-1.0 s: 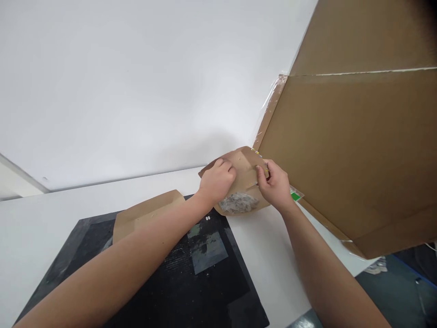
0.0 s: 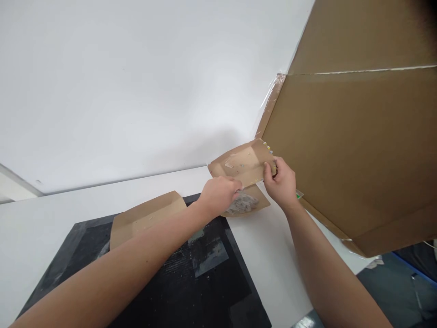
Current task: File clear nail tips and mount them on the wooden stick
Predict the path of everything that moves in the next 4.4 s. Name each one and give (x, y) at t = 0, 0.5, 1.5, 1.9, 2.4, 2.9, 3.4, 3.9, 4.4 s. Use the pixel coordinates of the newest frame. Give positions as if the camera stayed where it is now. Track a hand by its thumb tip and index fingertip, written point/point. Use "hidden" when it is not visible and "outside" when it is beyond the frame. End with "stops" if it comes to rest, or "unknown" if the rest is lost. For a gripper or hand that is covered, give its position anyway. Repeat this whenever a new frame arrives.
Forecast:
brown paper tray: (242, 165) (245, 163) (250, 161) (250, 162) (250, 161) (248, 164) (251, 165) (248, 159) (205, 186)
left hand: (237, 197)/(237, 187) (238, 183)/(238, 173) (234, 183)/(235, 173) (230, 179)/(228, 169) (228, 193)/(228, 183) (231, 196)/(230, 186) (231, 196)/(228, 186) (210, 184)/(203, 179) (193, 191)/(189, 196)
right hand: (266, 165)/(265, 164) (268, 164)/(267, 163) (270, 163)/(269, 162) (269, 164)/(269, 164) (273, 162)/(271, 159) (271, 162)/(269, 160) (272, 163)/(269, 160) (267, 163)/(270, 156) (233, 180)/(236, 169)

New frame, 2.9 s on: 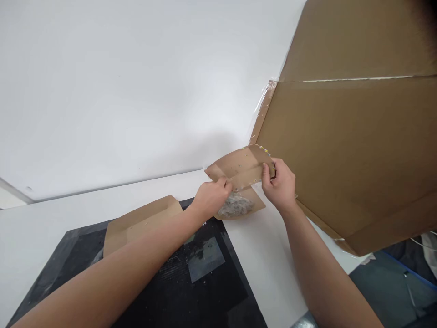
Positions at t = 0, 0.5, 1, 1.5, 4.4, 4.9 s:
brown paper tray: (239, 169) (241, 170) (238, 164) (200, 190) outside outside
left hand: (226, 199)/(226, 189) (226, 199)/(224, 189) (206, 188)/(199, 183) (188, 195)/(184, 200) unknown
right hand: (265, 165)/(263, 163) (265, 166)/(262, 163) (260, 166)/(264, 159) (228, 184)/(231, 172) (199, 204)/(207, 214) (198, 208)/(205, 217)

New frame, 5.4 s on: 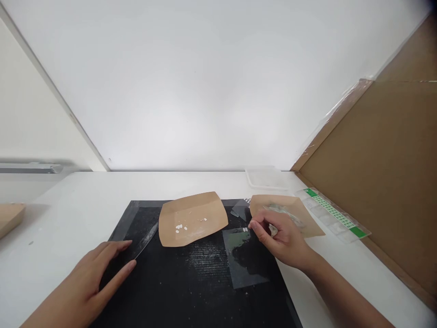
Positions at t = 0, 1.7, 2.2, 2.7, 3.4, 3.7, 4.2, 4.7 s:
black nail file: (138, 252) hidden hidden hidden (190, 193) (183, 203) (153, 214) (163, 220)
right hand: (251, 223)/(256, 232) (261, 218)/(265, 228) (262, 217)/(265, 226) (256, 219)/(260, 228) (236, 218)/(234, 211) (237, 214)/(237, 221) (213, 235)/(208, 236) (217, 238)/(222, 236)

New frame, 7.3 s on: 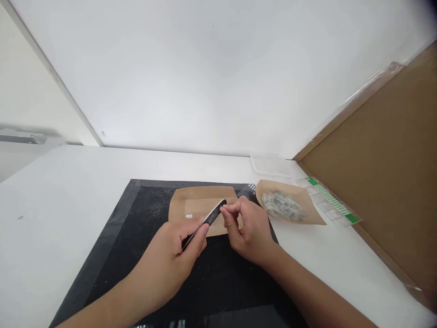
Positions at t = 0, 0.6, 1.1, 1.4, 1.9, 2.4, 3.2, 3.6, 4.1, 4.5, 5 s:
black nail file: (201, 227) (202, 224) (199, 220) (201, 220) (198, 218) stops
clear nail tip: (221, 208) (219, 208) (207, 219) (212, 212) (207, 212) (207, 213) (207, 212) (214, 201) (215, 196) (207, 214) (206, 215)
left hand: (212, 224)/(194, 252) (209, 223)/(192, 257) (206, 219)/(191, 250) (205, 222)/(190, 252) (203, 219)/(190, 248) (202, 219)/(188, 247) (203, 219)/(188, 244) (203, 220)/(188, 245) (203, 219)/(188, 244) (202, 220)/(189, 246) (203, 221)/(190, 247)
right hand: (224, 211)/(226, 218) (223, 208)/(228, 219) (214, 211)/(220, 224) (215, 209)/(220, 220) (213, 207)/(218, 220) (212, 209)/(217, 220) (213, 207)/(219, 219) (216, 206)/(221, 219) (216, 204)/(221, 217) (213, 206)/(220, 219) (213, 207)/(220, 220)

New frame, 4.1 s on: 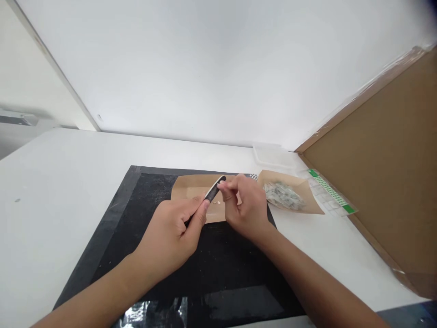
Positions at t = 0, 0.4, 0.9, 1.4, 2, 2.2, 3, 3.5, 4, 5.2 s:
clear nail tip: (218, 184) (210, 201) (210, 202) (209, 202) (213, 196) (212, 194) (218, 193) (216, 193) (219, 189) (219, 189)
left hand: (206, 205)/(191, 229) (206, 207)/(192, 231) (207, 207)/(194, 232) (206, 205)/(193, 228) (206, 205)/(193, 228) (205, 204)/(194, 228) (206, 208)/(208, 212) (206, 211)/(205, 223) (205, 210)/(206, 221) (205, 210)/(205, 218)

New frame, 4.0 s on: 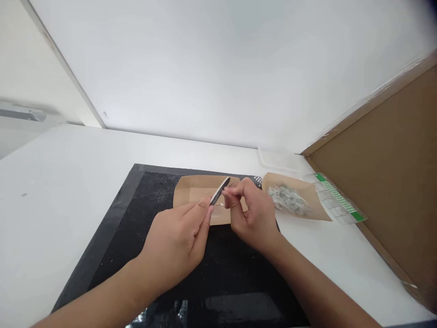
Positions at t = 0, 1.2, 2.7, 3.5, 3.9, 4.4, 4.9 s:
black nail file: (210, 205) (210, 205) (203, 199) (211, 215) (209, 209) (213, 213) (213, 215)
clear nail tip: (223, 191) (223, 192) (223, 196) (228, 195) (231, 196) (226, 201) (222, 204)
left hand: (209, 212)/(209, 223) (209, 212)/(208, 220) (205, 205)/(209, 183) (219, 216)/(222, 192) (215, 211)/(216, 190) (218, 214)/(221, 199) (215, 217)/(225, 209)
right hand: (224, 196)/(227, 206) (225, 195)/(227, 207) (225, 201)/(227, 198) (232, 197)/(231, 193) (237, 197)/(237, 194) (230, 204)/(227, 208) (228, 202)/(224, 208)

